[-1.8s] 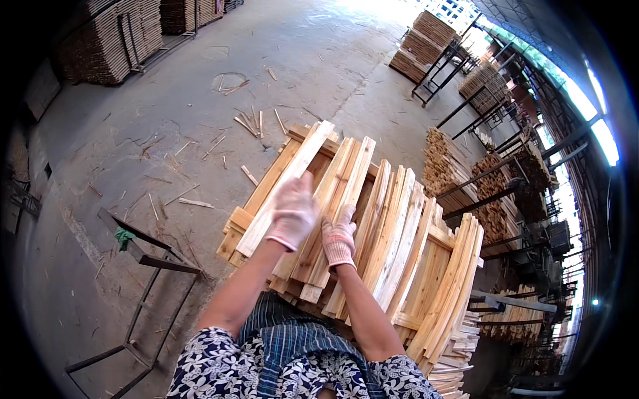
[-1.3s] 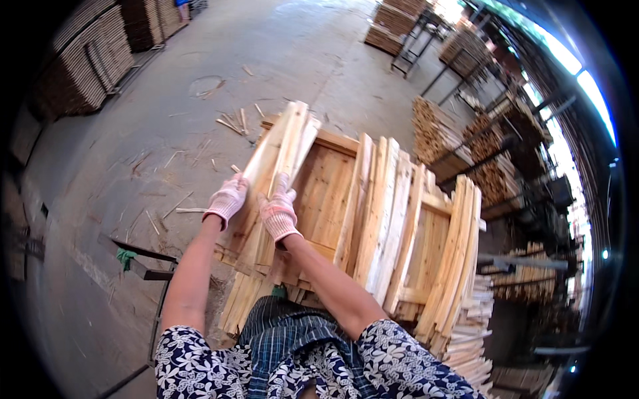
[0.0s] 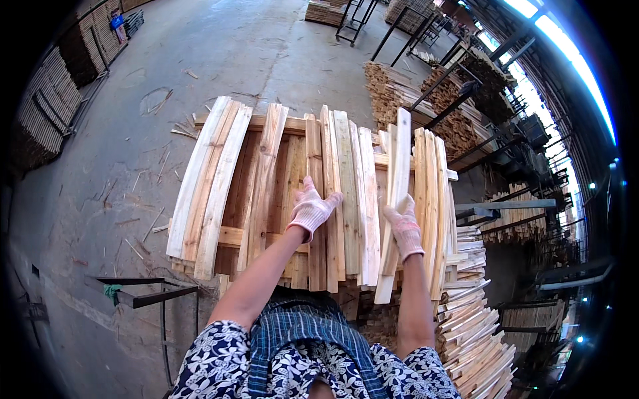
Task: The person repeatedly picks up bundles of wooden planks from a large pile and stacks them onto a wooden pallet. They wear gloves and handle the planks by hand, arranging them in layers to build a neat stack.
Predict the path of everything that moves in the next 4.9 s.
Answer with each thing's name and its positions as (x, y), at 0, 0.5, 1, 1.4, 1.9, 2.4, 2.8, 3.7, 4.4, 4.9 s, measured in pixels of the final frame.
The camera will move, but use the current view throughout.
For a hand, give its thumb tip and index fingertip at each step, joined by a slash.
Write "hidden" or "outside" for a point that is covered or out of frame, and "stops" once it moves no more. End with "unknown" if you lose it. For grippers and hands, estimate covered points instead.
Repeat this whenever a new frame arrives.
brown knotty wooden plank: (260, 188) (260, 188) (262, 190) (244, 182) (244, 182) (244, 182) (244, 182) (244, 182) hidden hidden
gray-brown wooden plank: (316, 199) (335, 199) (283, 185) (259, 185) (259, 185) (259, 185) (259, 185) (259, 185) hidden hidden
light yellow wooden plank: (333, 198) (333, 198) (334, 196) (309, 194) (275, 186) (275, 186) (275, 186) (275, 186) hidden hidden
greenish wooden plank: (347, 193) (347, 193) (347, 193) (347, 193) (347, 193) (327, 195) (315, 196) (287, 191) hidden hidden
pale pinkish wooden plank: (397, 204) (389, 214) (378, 206) (378, 206) (377, 207) (385, 202) (378, 204) (321, 197) hidden hidden
left hand: (337, 197)/(303, 176) (346, 195)/(326, 174) (295, 180)/(291, 162) (204, 176)/(189, 173) (260, 186)/(253, 162) (341, 196)/(318, 169) (324, 198)/(319, 167) (183, 184)/(180, 176) (411, 218)/(415, 202) (468, 268)/(466, 257)
right hand: (385, 208)/(407, 196) (376, 235)/(393, 211) (325, 216)/(346, 191) (288, 208)/(306, 190) (352, 196)/(370, 179) (378, 200)/(387, 186) (368, 195)/(388, 179) (311, 194)/(317, 172) (473, 266)/(478, 262) (417, 284)/(412, 296)

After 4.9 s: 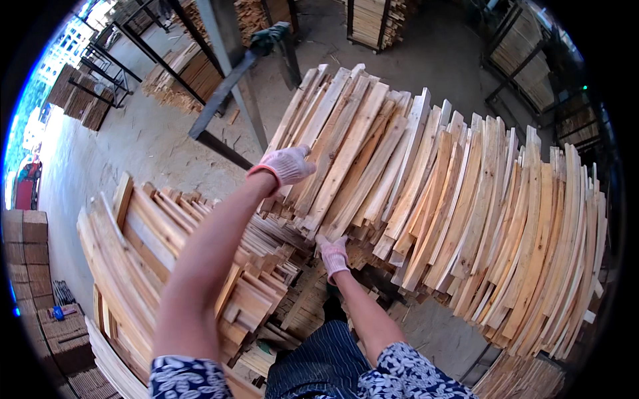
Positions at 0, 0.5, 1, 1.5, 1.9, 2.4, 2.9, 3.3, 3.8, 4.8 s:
bundle of pale wooden planks: (354, 160) (350, 157) (349, 159) (373, 173) (385, 229) (351, 314) (126, 380) (141, 348) (141, 354) (137, 349)
left hand: (310, 168)/(297, 150) (312, 175)/(275, 170) (318, 175)/(291, 169) (369, 203)/(331, 187) (401, 273)/(349, 231) outside/(258, 350) outside/(120, 368) (150, 373)/(139, 363) (151, 376)/(141, 372) outside/(129, 394)
right hand: (317, 233)/(341, 235) (318, 233)/(316, 219) (337, 214)/(324, 212) (387, 204)/(365, 200) (419, 244)/(380, 242) (388, 366)/(366, 320) (143, 393)/(141, 365) (154, 339)/(140, 302) (143, 359)/(132, 324) (143, 355)/(123, 328)

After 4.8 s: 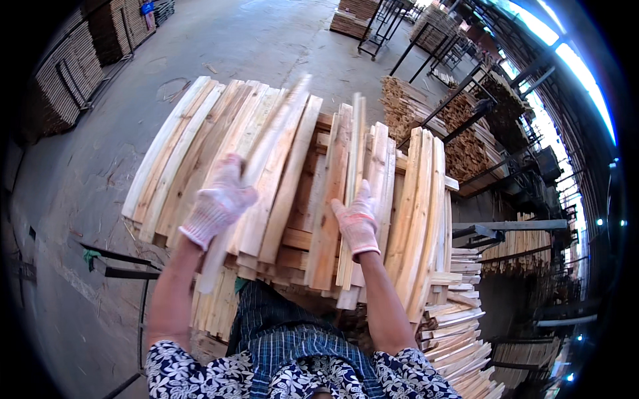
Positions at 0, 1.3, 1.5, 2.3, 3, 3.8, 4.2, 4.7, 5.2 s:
bundle of pale wooden planks: (344, 199) (317, 200) (308, 196) (308, 196) (321, 193) (320, 195) (326, 201) stops
left hand: (254, 190)/(244, 168) (207, 194)/(205, 165) (200, 183)/(200, 156) (219, 191)/(217, 159) (338, 190)/(330, 159) (145, 161)/(139, 161) (157, 175)/(147, 177) (196, 160)/(196, 129) (421, 229)/(389, 208)
right hand: (335, 205)/(368, 184) (315, 203)/(322, 197) (354, 199)/(371, 187) (352, 205)/(371, 195) (377, 209)/(393, 189) (356, 189)/(370, 170) (373, 198)/(383, 183) (404, 210)/(432, 192) (415, 214)/(435, 201)

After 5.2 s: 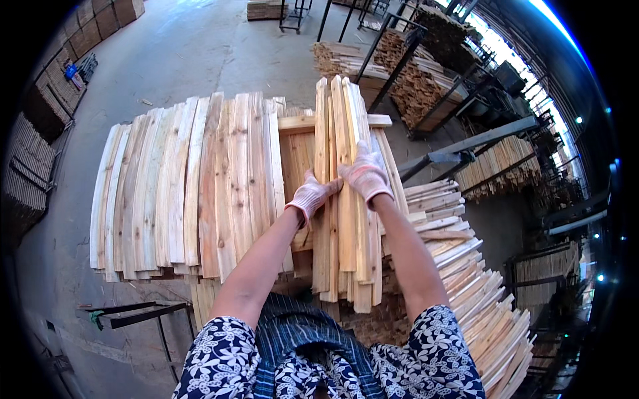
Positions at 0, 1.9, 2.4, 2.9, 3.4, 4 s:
golden wooden slats: (351, 185) (184, 160) (182, 153) (172, 93) (170, 106) (167, 122)
golden wooden slats: (323, 190) (124, 313) (169, 287) (174, 309) (175, 320) (185, 314)
left hand: (342, 178)/(308, 170) (106, 302)/(116, 295) (165, 278)/(168, 273) (199, 301)/(202, 295) (194, 289)/(200, 285) (200, 295)/(207, 289)
right hand: (336, 165)/(358, 143) (192, 174)/(175, 152) (199, 163)/(180, 142) (173, 100)/(168, 87) (164, 115)/(172, 105) (165, 136)/(157, 117)

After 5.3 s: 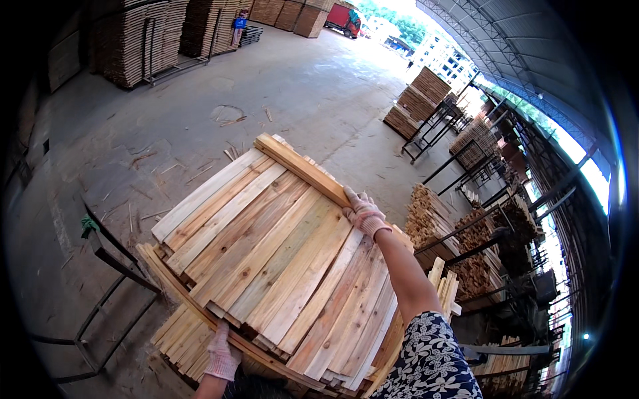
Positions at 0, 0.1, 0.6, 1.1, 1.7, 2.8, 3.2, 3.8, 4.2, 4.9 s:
golden wooden slats: (228, 334) (227, 333) (217, 330) (273, 288) (257, 274) (265, 295) stops
bundle of golden wooden planks: (434, 299) (434, 299) (434, 299) (434, 299) (434, 299) (434, 299) (417, 339) (406, 350) (406, 351) (281, 220)
left hand: (221, 320)/(231, 317) (217, 322)/(228, 318) (210, 326)/(220, 320) (284, 316)/(283, 287) (270, 307)/(278, 285) (243, 183)/(227, 175) (250, 186)/(246, 158) (426, 336)/(404, 316) (441, 343)/(413, 332) (277, 208)/(277, 181)
right hand: (345, 211)/(347, 187) (348, 213)/(348, 189) (282, 398)/(265, 354) (317, 337)/(307, 316) (320, 339)/(313, 321) (383, 318)/(388, 306) (409, 316)/(424, 307) (426, 344)/(435, 341) (434, 342)/(425, 338) (380, 318)/(395, 301)

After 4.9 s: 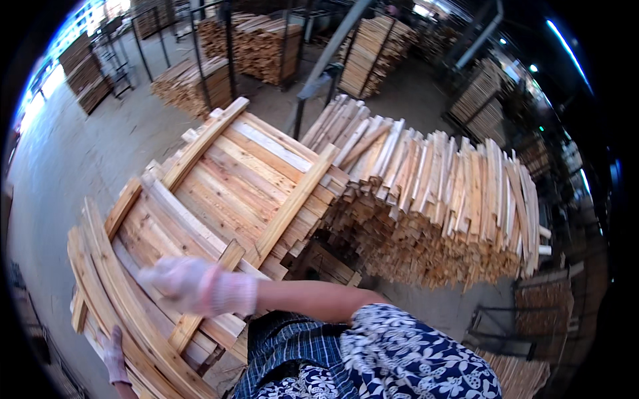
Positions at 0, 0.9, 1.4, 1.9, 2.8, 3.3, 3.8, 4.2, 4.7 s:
bundle of orange and white planks: (409, 175) (409, 175) (409, 175) (395, 164) (390, 182) (391, 192) (364, 134) (255, 163) (247, 167)
left hand: (114, 325)/(98, 319) (370, 189)/(352, 186) (381, 180)/(357, 180) (379, 174)/(364, 182) (378, 199)/(365, 194) (403, 194)/(379, 197) (401, 179)/(358, 169) (275, 175)/(240, 189) (252, 186)/(213, 198)
right hand: (155, 300)/(144, 274) (386, 209)/(404, 198) (390, 180)/(405, 187) (398, 173)/(404, 190) (400, 186)/(391, 196) (403, 202)/(395, 204) (397, 166)/(384, 159) (266, 164)/(263, 136) (272, 152)/(269, 128)

